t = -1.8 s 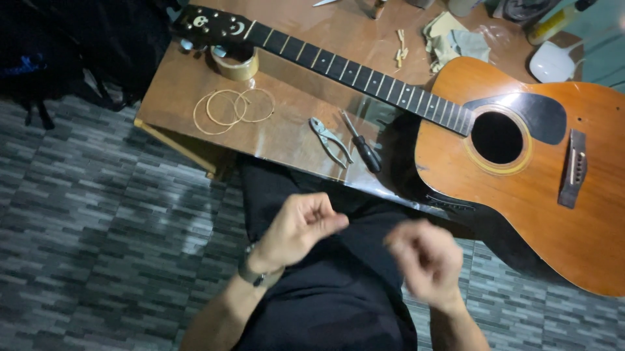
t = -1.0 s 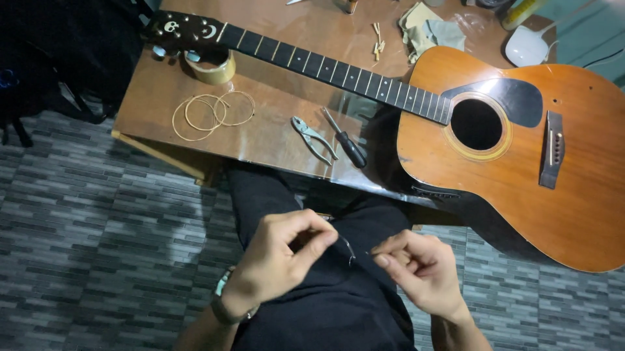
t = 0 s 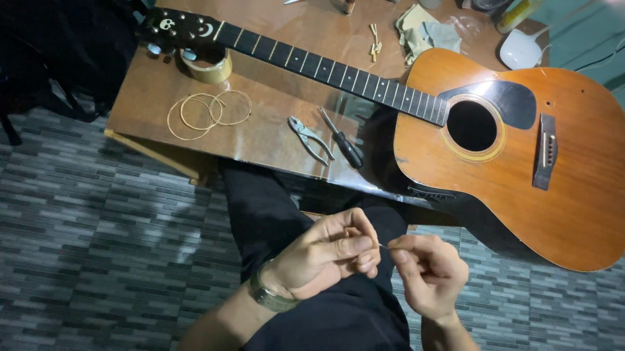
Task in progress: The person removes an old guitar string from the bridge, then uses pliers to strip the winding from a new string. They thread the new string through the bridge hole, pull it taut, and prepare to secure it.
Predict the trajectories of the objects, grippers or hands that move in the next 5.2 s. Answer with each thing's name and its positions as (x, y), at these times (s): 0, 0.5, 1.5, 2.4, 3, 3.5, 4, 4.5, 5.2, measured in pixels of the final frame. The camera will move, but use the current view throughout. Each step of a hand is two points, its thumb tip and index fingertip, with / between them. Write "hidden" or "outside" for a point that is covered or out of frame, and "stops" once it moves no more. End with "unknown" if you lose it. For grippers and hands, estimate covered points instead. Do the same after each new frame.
thin silver guitar string: (383, 247) (382, 254) (408, 247) (378, 229) (373, 225) (373, 231) (369, 242) (366, 245) (368, 249)
left hand: (367, 241)/(369, 244) (372, 253)/(371, 256) (382, 266)/(384, 267) (366, 233)/(373, 232) (364, 232)/(375, 230) (367, 243)/(368, 228) (358, 240)/(355, 244) (359, 247)/(353, 248) (364, 256)/(357, 258)
right hand: (398, 250)/(394, 247) (392, 260)/(397, 267) (444, 232)/(451, 239) (388, 230)/(381, 234) (383, 244)/(395, 210) (388, 235)/(375, 233) (395, 244)/(378, 243) (385, 243)/(368, 246) (385, 249)/(370, 247)

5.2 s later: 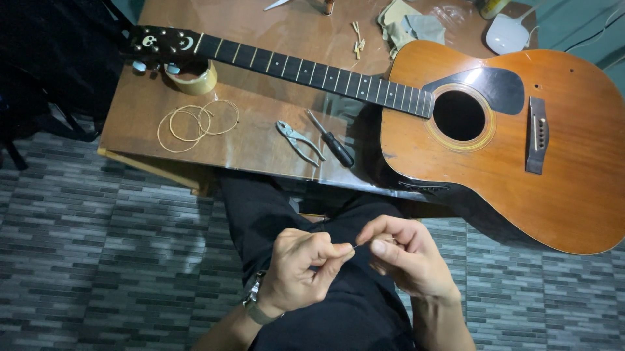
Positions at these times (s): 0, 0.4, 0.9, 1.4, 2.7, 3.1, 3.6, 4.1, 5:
thin silver guitar string: (355, 246) (357, 253) (364, 262) (371, 229) (373, 244) (369, 241) (367, 239) (364, 251) (369, 234)
left hand: (351, 253)/(344, 255) (351, 257)/(344, 259) (349, 260)/(338, 265) (346, 242)/(342, 244) (372, 243)/(365, 246) (365, 240)/(359, 243) (364, 241)/(352, 247) (357, 236)/(347, 245) (353, 240)/(340, 252)
right hand: (374, 244)/(359, 243) (373, 244)/(362, 254) (387, 254)/(378, 262) (394, 249)/(382, 248) (372, 253)/(362, 248) (369, 245)/(377, 259) (368, 238)/(384, 257) (370, 257)/(372, 256) (387, 231)/(390, 237)

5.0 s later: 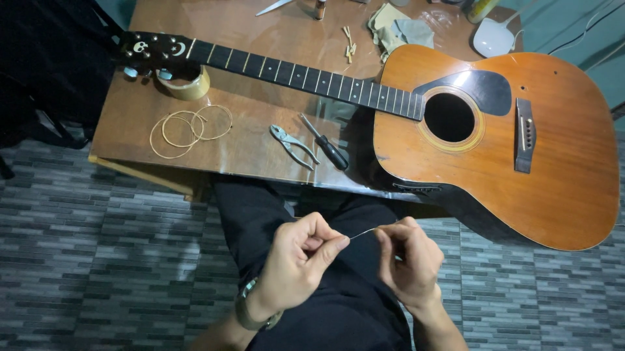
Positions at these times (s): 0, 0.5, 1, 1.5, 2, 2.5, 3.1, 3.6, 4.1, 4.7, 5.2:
thin silver guitar string: (362, 233) (381, 244) (381, 244) (379, 261) (378, 254) (363, 242) (356, 246) (356, 241) (355, 235) (347, 234) (269, 211)
left hand: (347, 240)/(334, 251) (368, 256)/(359, 262) (374, 245)/(377, 243) (367, 261)/(374, 258) (360, 249)/(357, 254) (356, 235)/(356, 244) (353, 236)/(344, 249) (344, 228)/(319, 245) (322, 238)/(328, 233) (325, 235)/(329, 232) (252, 200)/(248, 191)
right hand: (380, 230)/(383, 236) (395, 248)/(391, 252) (388, 245)/(386, 243) (388, 250)/(385, 254) (387, 255)/(389, 264) (372, 248)/(371, 251) (366, 251)/(364, 259) (379, 248)/(368, 257) (406, 248)/(395, 259) (395, 269)/(378, 273) (292, 167)/(297, 143)

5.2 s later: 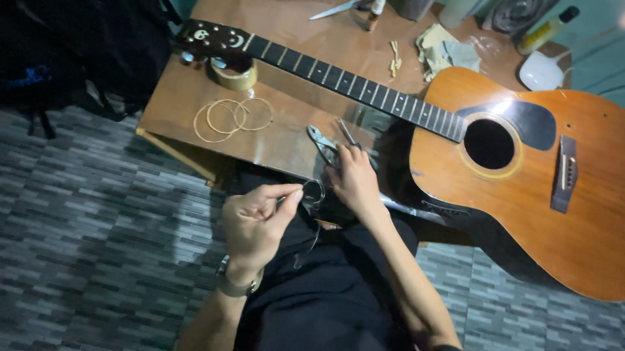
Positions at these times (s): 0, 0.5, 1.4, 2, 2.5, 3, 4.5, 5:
thin silver guitar string: (314, 207) (321, 210) (353, 254) (346, 251) (365, 229) (379, 235) (400, 246) (389, 233)
metal slip-joint pliers: (325, 146) (329, 163) (371, 271) (397, 268) (434, 261) (436, 277) (402, 298) (440, 251)
left hand: (299, 194)/(298, 184) (307, 198)/(305, 187) (340, 237)/(343, 237) (308, 204)/(309, 202) (305, 211)/(302, 213) (296, 204)/(297, 206) (396, 241)/(387, 239) (384, 228)/(377, 240)
right hand: (330, 169)/(338, 146) (331, 174)/(330, 169) (383, 286)/(359, 299) (391, 279)/(408, 294) (429, 269)/(444, 305) (431, 286)/(443, 310) (401, 312)/(373, 328) (473, 228)/(458, 208)

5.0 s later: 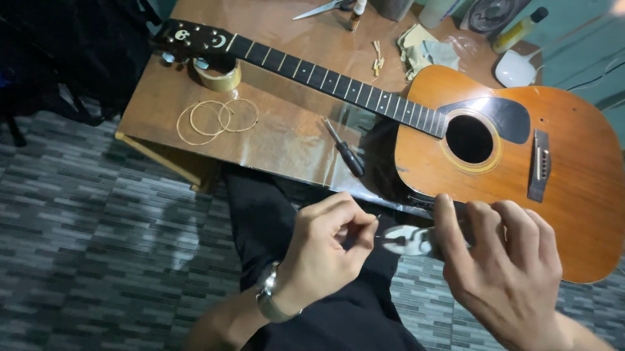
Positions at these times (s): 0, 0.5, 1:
thin silver guitar string: (378, 228) (378, 220) (391, 212)
metal slip-joint pliers: (428, 243) (429, 220) (443, 220)
right hand: (458, 220)/(444, 200) (483, 202)/(461, 175) (488, 212)/(457, 201)

